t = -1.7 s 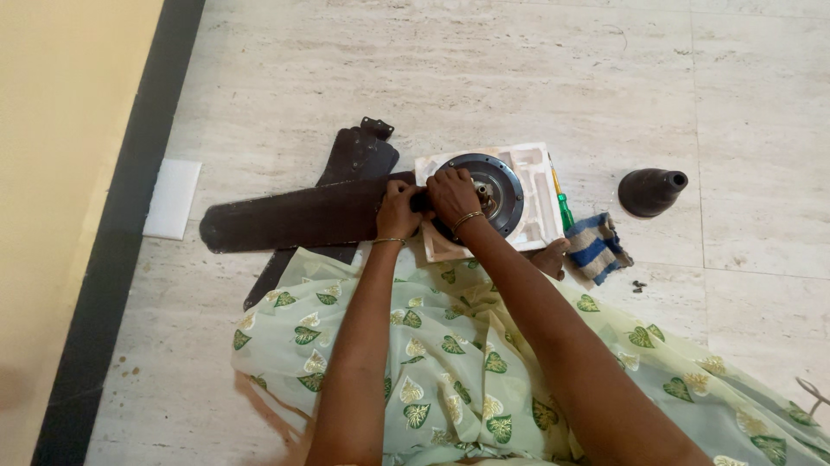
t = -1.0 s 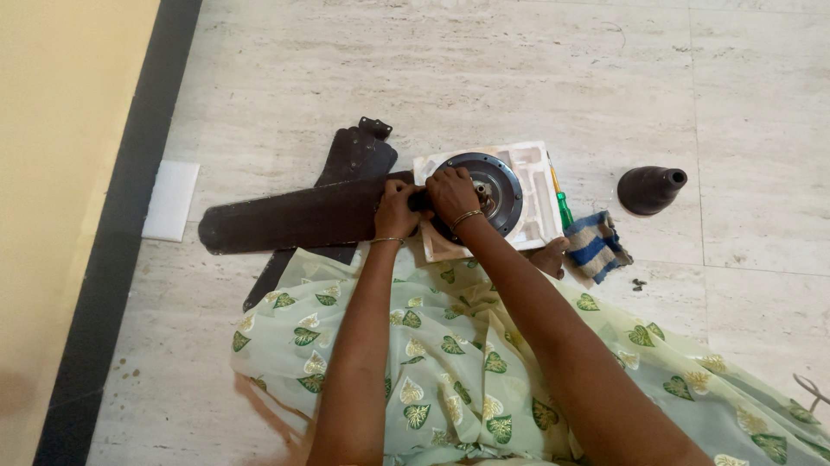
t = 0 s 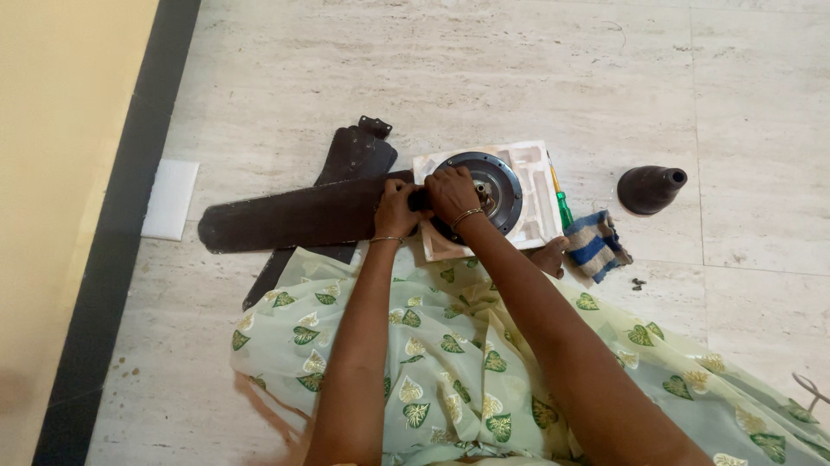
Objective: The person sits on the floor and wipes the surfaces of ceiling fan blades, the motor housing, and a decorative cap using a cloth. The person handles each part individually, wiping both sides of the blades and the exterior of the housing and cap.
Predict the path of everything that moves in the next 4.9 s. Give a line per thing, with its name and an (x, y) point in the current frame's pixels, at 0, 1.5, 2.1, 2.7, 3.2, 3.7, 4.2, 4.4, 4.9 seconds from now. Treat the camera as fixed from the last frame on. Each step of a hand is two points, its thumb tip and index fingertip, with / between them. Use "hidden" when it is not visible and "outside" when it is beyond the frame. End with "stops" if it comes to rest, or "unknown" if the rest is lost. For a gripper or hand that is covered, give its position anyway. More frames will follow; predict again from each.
right hand: (427, 203)/(432, 190) (424, 199)/(421, 183) (429, 191)/(425, 189) (427, 202)/(420, 197) (434, 206)/(421, 198) (432, 208)/(428, 209) (430, 208)/(428, 205) stops

